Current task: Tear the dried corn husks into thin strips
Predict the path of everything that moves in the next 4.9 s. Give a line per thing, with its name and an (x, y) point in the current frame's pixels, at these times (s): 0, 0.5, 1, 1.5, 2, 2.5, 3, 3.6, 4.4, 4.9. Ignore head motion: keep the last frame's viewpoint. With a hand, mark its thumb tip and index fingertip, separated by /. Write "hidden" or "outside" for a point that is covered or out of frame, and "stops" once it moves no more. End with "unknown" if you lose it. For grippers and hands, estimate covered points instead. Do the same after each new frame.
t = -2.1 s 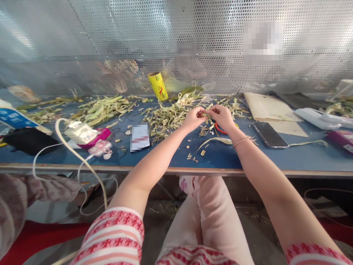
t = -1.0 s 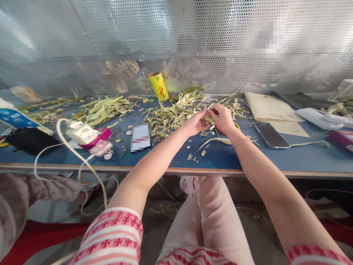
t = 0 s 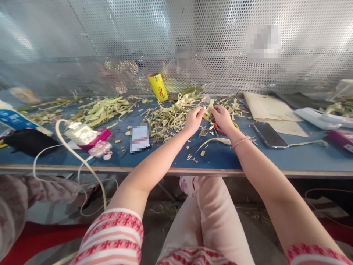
small pale green corn husk piece: (208, 112) (204, 116) (203, 117) (204, 114) (204, 114) (204, 113) (204, 114) (203, 113) (203, 112) (205, 111)
left hand: (207, 109)/(204, 116) (205, 108)/(203, 114) (204, 107)/(202, 113) (204, 109)/(203, 111) (206, 112)/(203, 110) (204, 113)/(201, 110) (203, 113)/(201, 110) stops
right hand: (210, 108)/(210, 111) (204, 109)/(200, 111) (203, 112)/(205, 114) (206, 112)/(205, 111) (207, 112)/(203, 111) (208, 113)/(203, 116) (209, 113)/(204, 115) (207, 112)/(202, 114) (209, 111)/(203, 110) (207, 114)/(212, 109)

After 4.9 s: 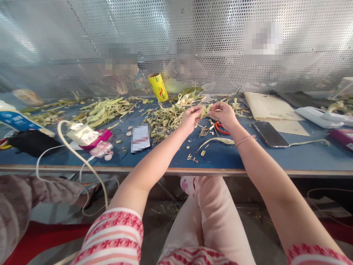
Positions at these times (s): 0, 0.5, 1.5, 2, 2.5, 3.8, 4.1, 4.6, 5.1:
right hand: (207, 114)/(211, 109) (205, 113)/(210, 108) (209, 110)/(211, 112) (213, 110)/(213, 112) (216, 108)/(216, 110) unknown

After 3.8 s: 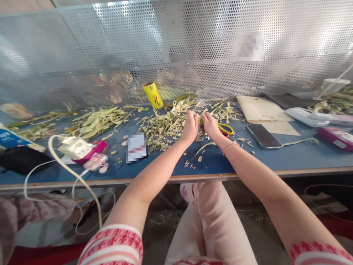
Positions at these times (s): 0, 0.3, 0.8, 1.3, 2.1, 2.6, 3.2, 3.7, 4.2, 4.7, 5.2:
left hand: (198, 115)/(196, 116) (200, 114)/(197, 117) (198, 111)/(196, 116) (200, 111)/(197, 118) (199, 113)/(196, 118) (196, 110)/(197, 119) (199, 111)/(196, 119) (196, 115)/(197, 120) (192, 110)/(191, 116) stops

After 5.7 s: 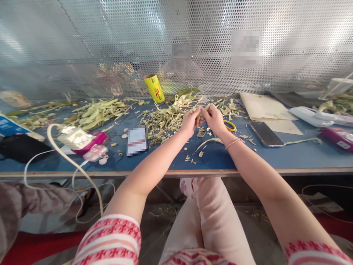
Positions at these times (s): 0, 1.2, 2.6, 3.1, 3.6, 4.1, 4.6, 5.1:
left hand: (200, 103)/(200, 113) (198, 102)/(195, 112) (203, 108)/(200, 115) (201, 111)/(200, 116) unknown
right hand: (200, 109)/(208, 114) (197, 107)/(203, 114) (206, 105)/(211, 115) (200, 113)/(205, 116) (195, 113)/(202, 119) (200, 109)/(206, 115) stops

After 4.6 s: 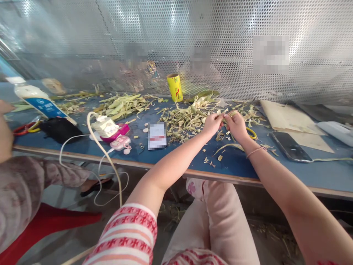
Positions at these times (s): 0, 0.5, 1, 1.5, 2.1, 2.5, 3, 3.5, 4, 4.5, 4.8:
right hand: (223, 114)/(227, 119) (222, 113)/(227, 120) (225, 109)/(229, 117) (221, 113)/(224, 118) (222, 121)/(219, 117) (223, 118)/(219, 118) (226, 116)/(224, 114) (224, 119)/(220, 117) stops

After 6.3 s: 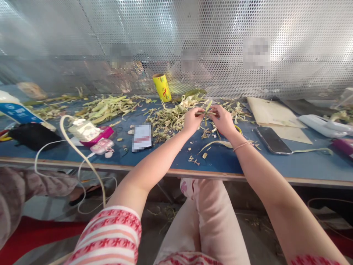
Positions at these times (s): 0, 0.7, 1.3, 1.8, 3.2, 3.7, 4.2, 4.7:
small pale green corn husk piece: (207, 110) (207, 117) (209, 117) (210, 119) (210, 113) (210, 113) (208, 114) (209, 116)
left hand: (204, 114)/(206, 112) (207, 121)/(208, 117) (208, 122)/(207, 117) (212, 125)/(207, 122) (213, 115)/(211, 112) (210, 111)/(206, 112) (208, 114)/(208, 115) (210, 119)/(210, 120)
right hand: (209, 115)/(208, 109) (212, 117)/(206, 117) (212, 115)/(211, 116) (211, 115)/(208, 117) (212, 109)/(213, 112) (214, 110)/(213, 110) (211, 114)/(208, 113) (208, 115)/(208, 114)

